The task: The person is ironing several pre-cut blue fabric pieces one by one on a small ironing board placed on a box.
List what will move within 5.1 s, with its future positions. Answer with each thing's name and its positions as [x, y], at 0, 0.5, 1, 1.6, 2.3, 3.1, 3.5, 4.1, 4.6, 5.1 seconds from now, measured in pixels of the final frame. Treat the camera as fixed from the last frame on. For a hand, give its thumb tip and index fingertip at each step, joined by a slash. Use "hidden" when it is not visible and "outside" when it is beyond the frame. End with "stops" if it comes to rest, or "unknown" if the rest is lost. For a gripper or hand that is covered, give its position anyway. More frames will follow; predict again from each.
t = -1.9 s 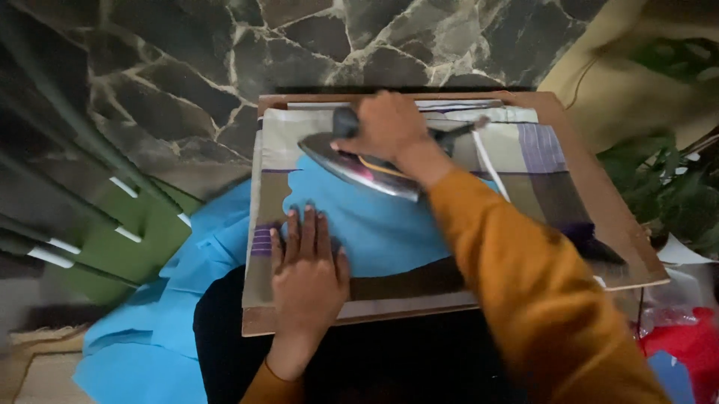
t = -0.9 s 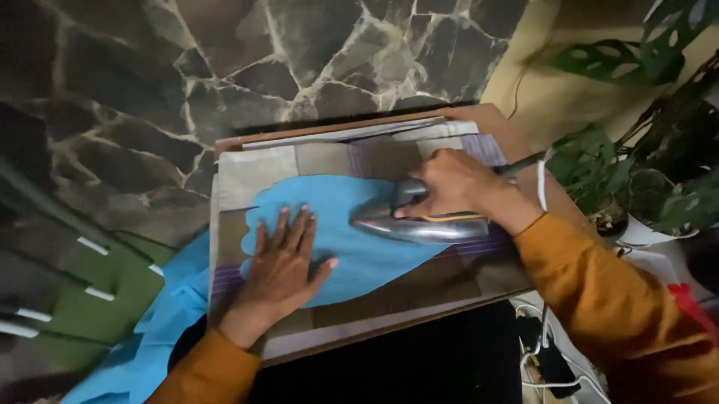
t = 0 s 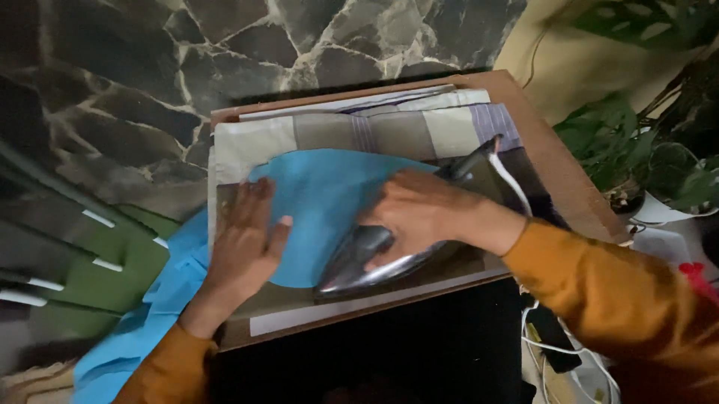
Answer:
grey and silver clothes iron: [388, 247] [432, 219] [392, 175] [414, 155] [455, 124] [455, 124] [455, 124] [455, 124] [441, 122] [400, 209]
scalloped blue fabric piece: [335, 215] [335, 215] [335, 215] [335, 215] [341, 213] [338, 95] [338, 196] stops
left hand: [290, 222]/[274, 183] [307, 229]/[298, 194] [287, 225]/[274, 191] [284, 230]/[271, 197] [281, 172]/[277, 159] [221, 101]/[220, 77] [264, 254]/[270, 248] [345, 284]/[352, 244] [404, 313]/[390, 254] [321, 287]/[291, 249]
right hand: [372, 268]/[393, 239] [425, 235]/[439, 205] [368, 168]/[395, 143] [386, 148]/[422, 125] [368, 167]/[367, 133] [480, 101]/[480, 91] [457, 213]/[428, 198] [489, 207]/[481, 194] [435, 102]/[432, 70] [385, 207]/[403, 179]

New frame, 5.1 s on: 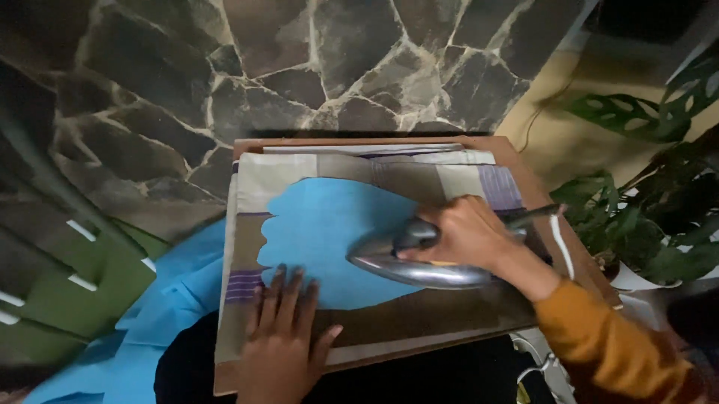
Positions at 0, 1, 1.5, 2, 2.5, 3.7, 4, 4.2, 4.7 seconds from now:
grey and silver clothes iron: [427, 256] [362, 256] [317, 231] [311, 276] [370, 284] [316, 252] [339, 275] [379, 266] [338, 224]
left hand: [340, 327]/[313, 285] [326, 326]/[299, 299] [312, 327]/[297, 307] [300, 343]/[293, 352] [243, 348]/[229, 323] [321, 325]/[303, 297] [292, 330]/[234, 296] [309, 323]/[249, 286] [350, 320]/[320, 285]
right hand: [406, 251]/[423, 227] [334, 242]/[369, 217] [286, 213]/[328, 198] [282, 264]/[318, 241] [345, 288]/[356, 249] [281, 249]/[310, 217] [299, 295]/[321, 257] [360, 267]/[366, 243] [308, 223]/[348, 198]

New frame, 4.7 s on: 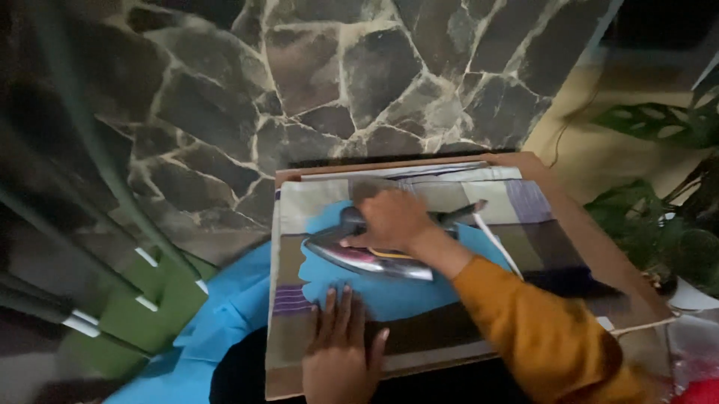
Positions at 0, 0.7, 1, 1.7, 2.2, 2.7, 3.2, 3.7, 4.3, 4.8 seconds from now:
grey and silver clothes iron: [373, 246] [402, 294] [432, 278] [350, 228] [397, 248] [372, 223] [448, 233] [473, 264] [486, 266] [408, 293]
left hand: [385, 334]/[358, 302] [371, 331]/[322, 295] [367, 331]/[317, 293] [389, 342]/[361, 297] [391, 337]/[361, 295] [389, 344]/[359, 298] [386, 340]/[356, 297] [384, 335]/[348, 293] [383, 343]/[360, 310] [294, 376]/[277, 335]
right hand: [346, 245]/[382, 223] [376, 297]/[394, 267] [403, 275]/[412, 257] [323, 218]/[350, 198] [374, 237]/[404, 218] [349, 208]/[378, 190] [422, 220]/[458, 215] [458, 266]/[469, 249] [472, 272]/[481, 233] [392, 298]/[399, 259]

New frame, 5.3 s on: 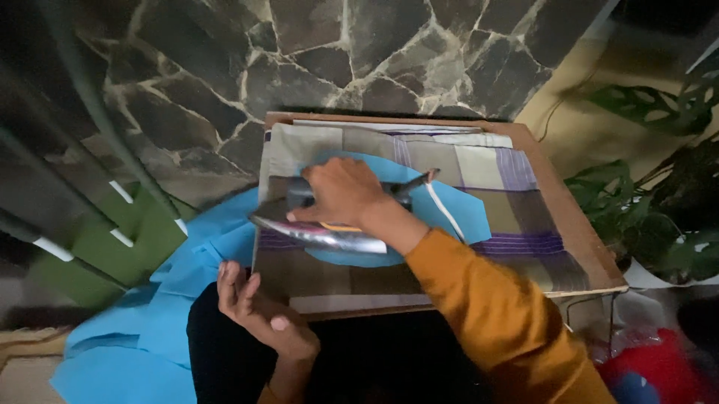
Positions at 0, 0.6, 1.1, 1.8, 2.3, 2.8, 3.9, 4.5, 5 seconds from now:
grey and silver clothes iron: [326, 222] [391, 225] [333, 202] [359, 202] [384, 195] [390, 181] [418, 251] [397, 232] [380, 249]
left hand: [277, 315]/[258, 273] [349, 274]/[339, 262] [301, 284]/[308, 277] [347, 359]/[323, 324] [369, 330]/[336, 293] [367, 281]/[339, 243] [342, 199]/[336, 172] [271, 144]/[288, 142] [297, 171]/[302, 159]
right hand: [294, 217]/[323, 193] [368, 215]/[397, 190] [303, 195]/[334, 178] [359, 206]/[380, 178] [352, 172]/[381, 153] [364, 171]/[396, 150] [398, 269]/[414, 235] [371, 233]/[389, 203] [351, 259]/[369, 231]

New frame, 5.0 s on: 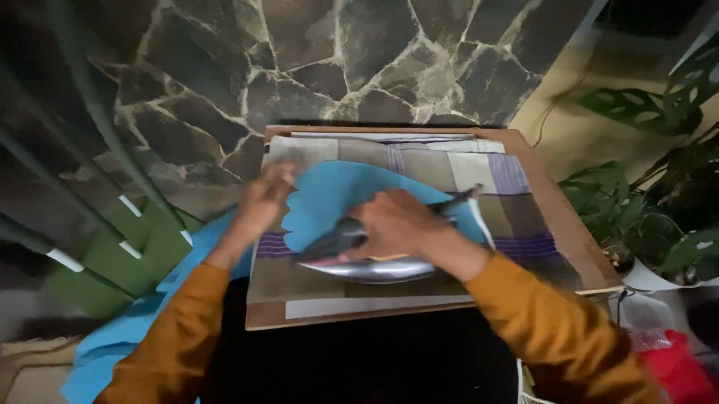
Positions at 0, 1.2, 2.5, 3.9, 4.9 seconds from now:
grey and silver clothes iron: [371, 251] [382, 200] [402, 221] [464, 221] [375, 206]
left hand: [290, 180]/[294, 168] [327, 252]/[297, 215] [278, 158]/[300, 150] [304, 177]/[308, 163] [328, 248]/[307, 212]
right hand: [343, 261]/[360, 234] [354, 189]/[386, 171] [370, 218]/[394, 196] [447, 222]/[465, 199] [353, 197]/[379, 181]

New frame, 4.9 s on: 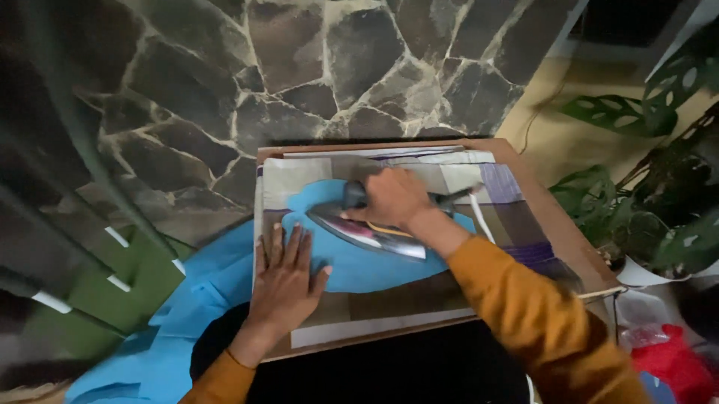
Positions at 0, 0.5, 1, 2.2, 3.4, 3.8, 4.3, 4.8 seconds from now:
grey and silver clothes iron: [373, 224] [383, 214] [435, 208] [464, 216] [371, 275] [333, 267] [392, 253] [329, 231]
left hand: [328, 270]/[305, 234] [334, 267]/[315, 235] [344, 209]/[334, 185] [331, 203]/[322, 189] [201, 201]/[219, 195] [223, 199]/[236, 196] [336, 337]/[325, 289] [339, 340]/[317, 289]
right hand: [351, 217]/[376, 199] [357, 203]/[384, 184] [413, 199]/[439, 186] [435, 213]/[461, 190] [344, 274]/[363, 243] [303, 264]/[323, 235] [370, 249]/[393, 219] [300, 225]/[327, 202]

